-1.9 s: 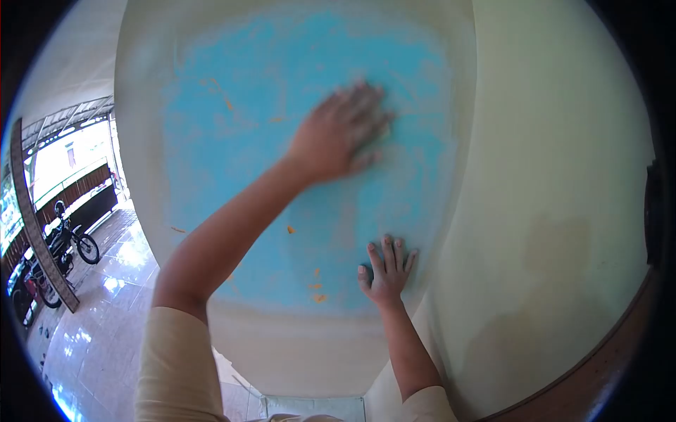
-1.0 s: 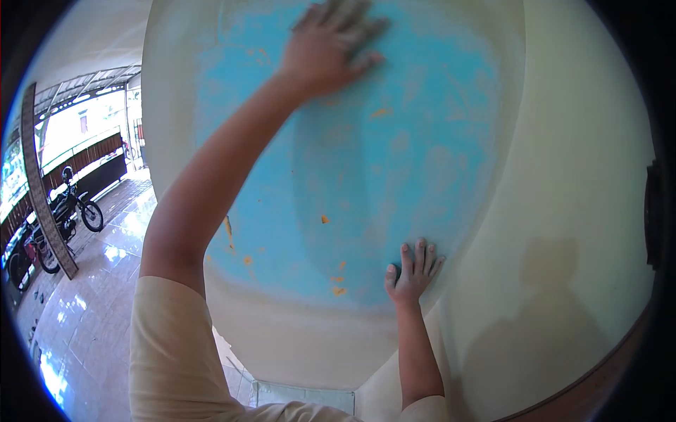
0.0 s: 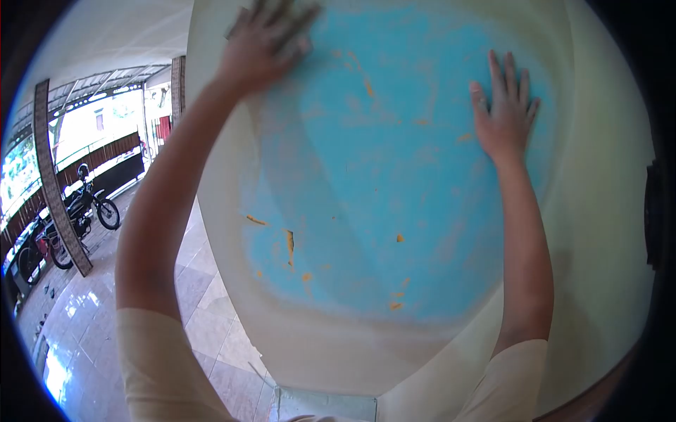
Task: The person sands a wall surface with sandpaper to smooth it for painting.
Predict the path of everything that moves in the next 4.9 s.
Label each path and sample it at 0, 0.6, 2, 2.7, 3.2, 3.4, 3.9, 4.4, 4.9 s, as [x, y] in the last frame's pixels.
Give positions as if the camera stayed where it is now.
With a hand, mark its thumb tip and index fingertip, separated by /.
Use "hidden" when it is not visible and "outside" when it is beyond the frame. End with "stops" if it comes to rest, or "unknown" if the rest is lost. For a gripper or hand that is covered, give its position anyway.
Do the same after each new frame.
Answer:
pale green sandpaper sheet: [269, 21] hidden [439, 149] [387, 225] [327, 272] [327, 285] [368, 297] [381, 290] [403, 287]
left hand: [318, 63]/[323, 20] [358, 24]/outside [450, 197]/[478, 169] [400, 256]/[419, 229] [350, 283]/[343, 256] [352, 296]/[342, 270] [393, 309]/[379, 279] [407, 302]/[389, 272] [426, 301]/[423, 267]

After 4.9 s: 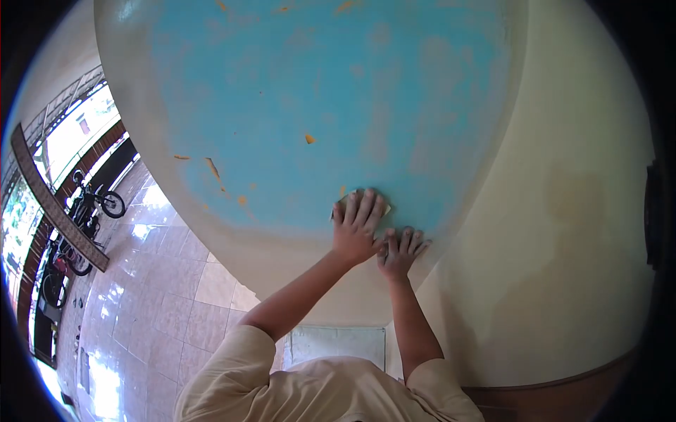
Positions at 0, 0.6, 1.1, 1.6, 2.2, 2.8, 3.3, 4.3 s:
pale green sandpaper sheet: [361, 208] [403, 179] [399, 165] [411, 172] [388, 140] [474, 2] [479, 11] outside
left hand: [392, 223]/[380, 184] [418, 215]/[428, 175] [409, 194]/[423, 154] [411, 205]/[438, 184] [365, 161]/[387, 156] [359, 8]/outside outside outside
right hand: [380, 245]/[387, 228] [378, 245]/[385, 228] [377, 247]/[388, 230] [374, 249]/[388, 229] [371, 168]/[377, 137] [430, 6]/outside [435, 18]/outside outside

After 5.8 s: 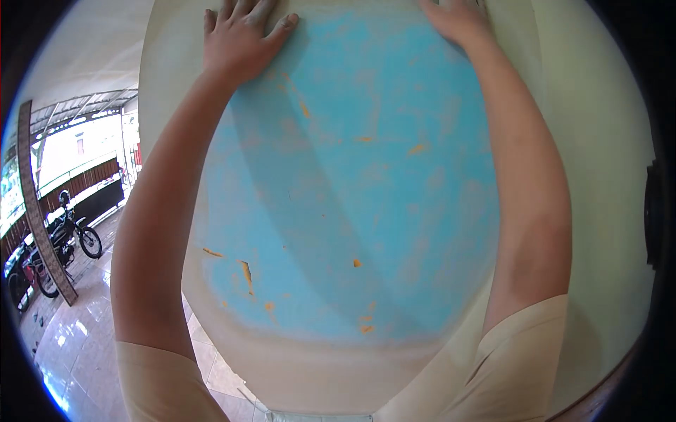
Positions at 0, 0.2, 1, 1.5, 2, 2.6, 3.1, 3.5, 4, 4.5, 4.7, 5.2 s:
pale green sandpaper sheet: hidden hidden [522, 69] [493, 255] [499, 211] [532, 38] [361, 21] hidden hidden hidden hidden hidden
left hand: [288, 17]/outside [295, 15]/outside [408, 37]/outside [439, 91]/[445, 47] [350, 77]/[363, 32] [262, 35]/outside [243, 38]/[239, 4] [212, 37]/[200, 7] [212, 54]/[203, 10] [201, 50]/[193, 14] [195, 52]/[187, 18] [180, 66]/[175, 33]
right hand: outside outside [500, 51]/[517, 35] [468, 260]/[492, 238] [472, 216]/[499, 188] [506, 20]/[528, 13] [338, 28]/outside outside outside [218, 37]/outside outside [222, 38]/outside

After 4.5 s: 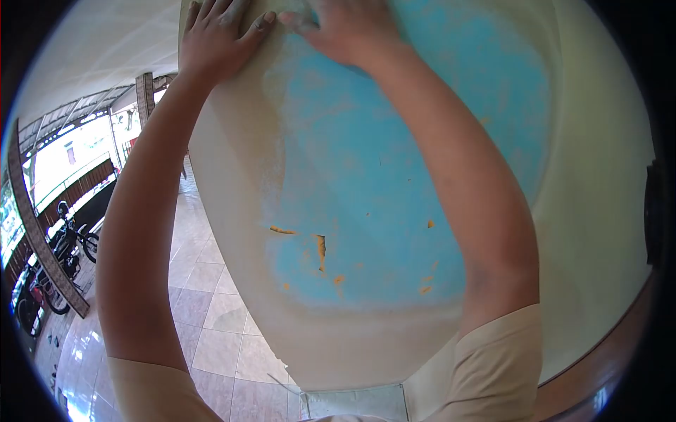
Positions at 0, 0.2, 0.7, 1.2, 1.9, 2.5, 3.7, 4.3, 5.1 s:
pale green sandpaper sheet: hidden hidden hidden [277, 70] [269, 163] [296, 117] [218, 32] [222, 68] [240, 90]
left hand: [270, 14]/outside [260, 16]/outside [238, 30]/outside [227, 46]/[221, 12] [227, 112]/[216, 72] [282, 218]/[269, 171] [260, 35]/outside [267, 87]/[242, 31] [285, 106]/[262, 51]
right hand: [300, 2]/outside outside [298, 5]/outside [270, 88]/[258, 39] [275, 190]/[253, 158] [322, 153]/[298, 148] [374, 131]/[370, 109] [367, 139]/[362, 112] [368, 133]/[366, 106]

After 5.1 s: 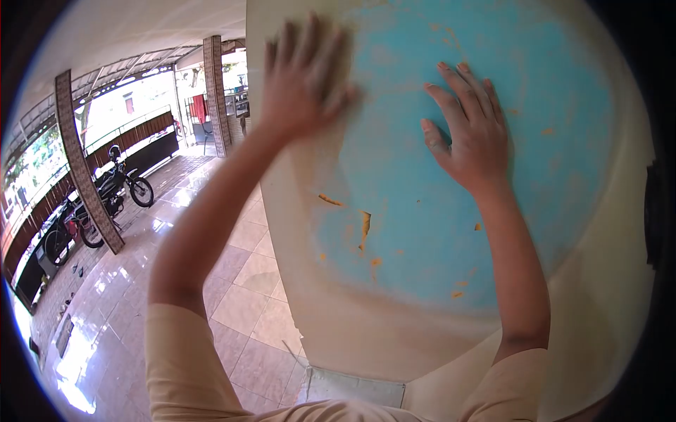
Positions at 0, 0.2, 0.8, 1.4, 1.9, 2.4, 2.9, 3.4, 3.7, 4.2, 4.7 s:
pale green sandpaper sheet: [306, 55] [298, 85] [278, 184] [296, 78] [292, 172] [289, 225] [282, 187] [304, 247] [295, 228] [294, 97] [301, 97]
left hand: [350, 77]/[330, 21] outside [312, 190]/[292, 151] [338, 95]/[314, 47] [326, 196]/[309, 154] [319, 236]/[295, 206] [317, 207]/[289, 173] [333, 261]/[310, 231] [324, 242]/[296, 212] [332, 112]/[303, 67] [342, 116]/[314, 67]
right hand: [430, 116]/[431, 89] [433, 117]/[435, 88] [426, 188]/[436, 151] [416, 220]/[430, 188] [413, 233]/[427, 204] [413, 238]/[425, 209] [405, 264]/[416, 241] [395, 294]/[403, 276] [395, 295]/[403, 278] unknown

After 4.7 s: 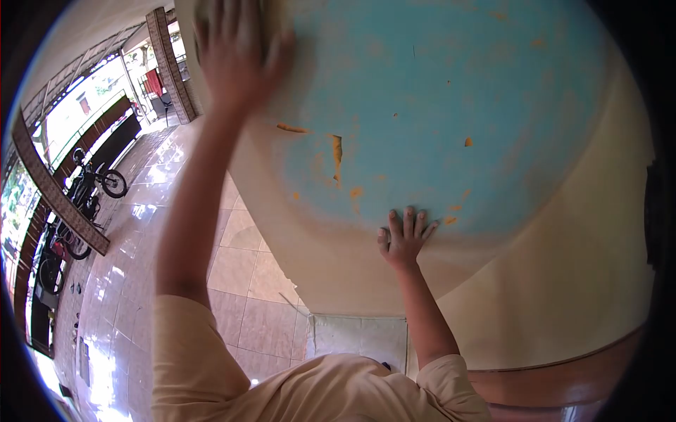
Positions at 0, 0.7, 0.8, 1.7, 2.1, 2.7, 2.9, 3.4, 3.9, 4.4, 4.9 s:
pale green sandpaper sheet: [235, 23] hidden hidden hidden [332, 90] outside outside [429, 40] outside hidden outside
right hand: [382, 230]/[389, 209] [444, 71]/[474, 33] [447, 75]/[478, 36] [440, 101]/[470, 63] [438, 112]/[466, 72] [434, 115]/[457, 76] [434, 117]/[456, 78] [434, 117]/[445, 65] [431, 39]/outside unknown

